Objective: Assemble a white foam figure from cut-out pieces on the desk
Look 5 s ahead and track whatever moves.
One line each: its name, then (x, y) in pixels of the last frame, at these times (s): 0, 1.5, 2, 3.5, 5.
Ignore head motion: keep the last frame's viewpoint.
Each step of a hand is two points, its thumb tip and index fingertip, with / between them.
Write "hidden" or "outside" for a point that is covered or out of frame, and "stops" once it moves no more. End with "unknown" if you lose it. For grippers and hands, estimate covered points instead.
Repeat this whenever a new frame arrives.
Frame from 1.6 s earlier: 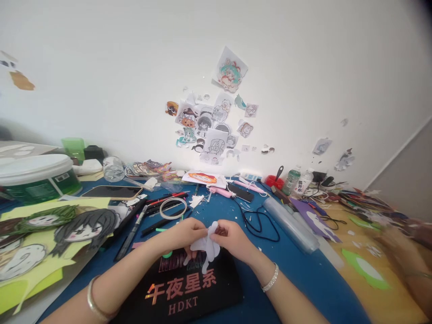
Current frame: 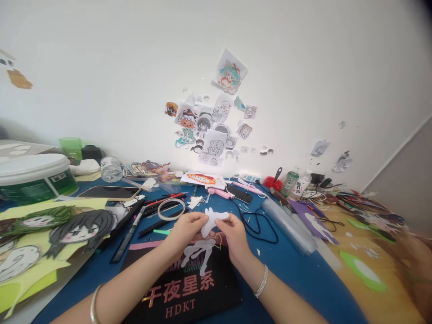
white foam arm piece: (221, 216) (220, 216) (219, 219) (222, 225) (224, 223)
left hand: (213, 215)/(212, 222) (215, 221)/(217, 225) (212, 213)/(213, 224) (212, 221)/(210, 226) (215, 220)/(208, 232)
right hand: (216, 219)/(218, 219) (224, 214)/(227, 218) (223, 215)/(226, 217) (215, 225)/(214, 221) (218, 224)/(216, 221)

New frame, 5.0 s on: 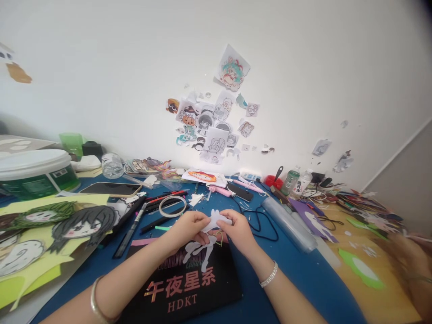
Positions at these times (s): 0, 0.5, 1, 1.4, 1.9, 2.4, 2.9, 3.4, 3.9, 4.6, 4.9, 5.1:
white foam torso piece: (213, 221) (214, 221) (214, 217) (214, 217) (212, 221) (213, 219) (212, 220) (213, 220) (212, 221) (206, 212) stops
white foam arm piece: (225, 221) (225, 220) (226, 216) (226, 217) (224, 219) (225, 218) (225, 218) (224, 218) (223, 220) (204, 260) hidden hidden
left hand: (217, 218)/(209, 229) (216, 219)/(209, 229) (212, 211)/(207, 223) (214, 219)/(208, 222) (214, 220)/(208, 225) (212, 219)/(207, 227) (214, 219)/(208, 228) (214, 219)/(208, 229) (216, 220)/(207, 229) (207, 211)/(199, 219) stops
right hand: (219, 221)/(217, 218) (218, 220)/(218, 217) (221, 216)/(220, 215) (221, 217)/(220, 215) (218, 220)/(218, 219) (220, 219)/(219, 215) (219, 220)/(219, 216) (218, 220)/(219, 217) (216, 221)/(218, 219) (205, 261)/(204, 258) (204, 273)/(211, 267) (206, 263)/(209, 262)

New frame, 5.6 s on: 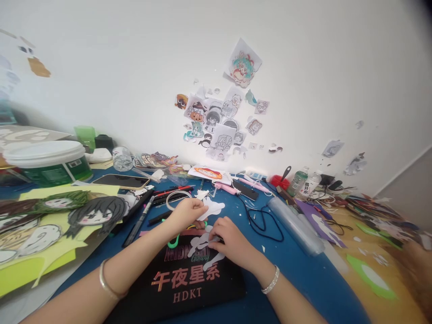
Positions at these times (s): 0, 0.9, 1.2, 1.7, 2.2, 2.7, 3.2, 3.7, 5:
white foam torso piece: (213, 209) (213, 208) (213, 208) (214, 218) (216, 222) (217, 219) (216, 219) (217, 218) (218, 213)
white foam arm piece: (206, 242) (225, 215) (229, 211) (219, 222) (213, 233) (213, 232) (214, 229) (212, 229) (227, 215)
left hand: (212, 208)/(205, 215) (213, 207)/(205, 214) (213, 207)/(205, 214) (219, 218)/(209, 225) (219, 228)/(214, 232) (221, 221)/(213, 228) (223, 216)/(215, 225) (223, 216)/(213, 225) (218, 212)/(207, 220)
right hand: (208, 246)/(210, 243) (229, 214)/(229, 215) (235, 210)/(229, 209) (224, 221)/(219, 225) (215, 231)/(212, 233) (214, 227)/(210, 229) (219, 231)/(217, 226) (220, 231)/(218, 228) (232, 223)/(226, 218)

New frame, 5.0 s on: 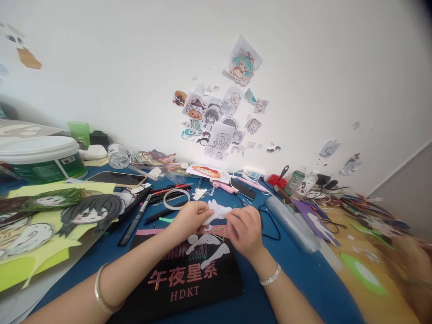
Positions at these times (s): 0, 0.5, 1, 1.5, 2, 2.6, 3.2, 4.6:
white foam arm piece: hidden hidden hidden hidden hidden hidden (213, 263) (221, 212)
white foam arm piece: (225, 213) (211, 241) (205, 239) (203, 239) (205, 246) (183, 240) stops
long white foam leg piece: (216, 255) (216, 255) (216, 255) (216, 255) (216, 255) (212, 268) (211, 268) (218, 258)
long white foam leg piece: (193, 240) (193, 240) (193, 240) (193, 240) (193, 240) (199, 246) stops
left hand: (216, 210)/(205, 219) (211, 204)/(200, 212) stops
right hand: (230, 222)/(224, 216) (206, 245)/(205, 241) (208, 245)/(210, 240) (209, 241)/(212, 241) (211, 242)/(213, 244) (210, 288)/(209, 269) (212, 275)/(213, 263) (224, 215)/(224, 216)

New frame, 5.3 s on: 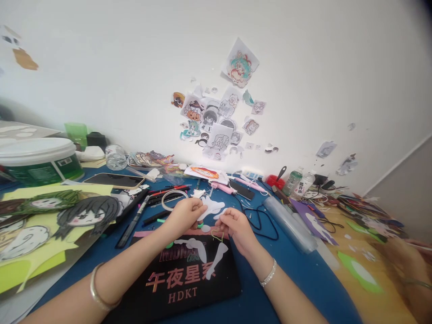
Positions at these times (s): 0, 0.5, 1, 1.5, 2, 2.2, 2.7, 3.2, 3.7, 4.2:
white foam torso piece: (212, 208) (212, 207) (217, 211) (216, 210) (218, 211) (218, 210) (216, 211) (212, 209) (212, 213) (209, 219)
white foam arm piece: (219, 218) (227, 211) (228, 212) (224, 213) (227, 212) (230, 211) (223, 213) (207, 228) (195, 243) (190, 248)
left hand: (211, 207)/(198, 215) (212, 206)/(198, 215) (216, 210)/(205, 221) (217, 207)/(207, 219) (217, 209)/(207, 221) (217, 209)/(208, 221) (218, 208)/(207, 221) (212, 208)/(200, 217) (210, 212)/(196, 217) (213, 216)/(199, 222)
right hand: (219, 215)/(222, 219) (228, 210)/(232, 215) (230, 215)/(226, 217) (226, 217)/(222, 214) (228, 215)/(225, 213) (232, 216)/(228, 213) (224, 216)/(221, 214) (214, 226)/(212, 227) (196, 254)/(200, 255) (221, 216)/(220, 217)

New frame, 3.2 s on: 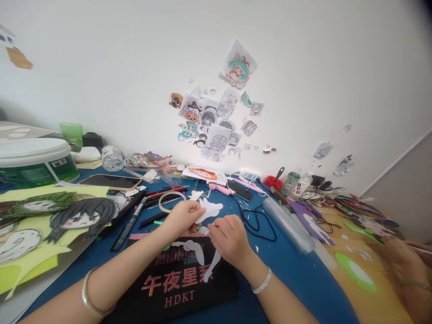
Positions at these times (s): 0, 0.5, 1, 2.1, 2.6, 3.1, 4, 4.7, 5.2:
white foam torso piece: (210, 211) (210, 214) (207, 220) (200, 228) (205, 229) (209, 240) (210, 241) (211, 234) (212, 235)
white foam arm piece: (205, 230) (192, 245) (187, 251) stops
long white foam leg piece: (213, 264) (213, 264) (213, 264) (214, 262) (215, 236) (216, 233) (229, 213) (218, 226) (214, 229)
left hand: (210, 209)/(198, 218) (208, 213)/(194, 219) (210, 218)/(196, 224) (198, 225)/(184, 228) (206, 226)/(194, 230) (209, 234)/(198, 238) (209, 236)/(196, 239) (210, 229)/(200, 234) (212, 231)/(201, 236)
right hand: (212, 228)/(210, 229) (193, 257)/(198, 257) (219, 217)/(218, 219) (219, 260)/(220, 256) (223, 229)/(220, 226) (217, 219)/(212, 221) (237, 203)/(235, 202) (223, 214)/(221, 213) (216, 218)/(217, 222)

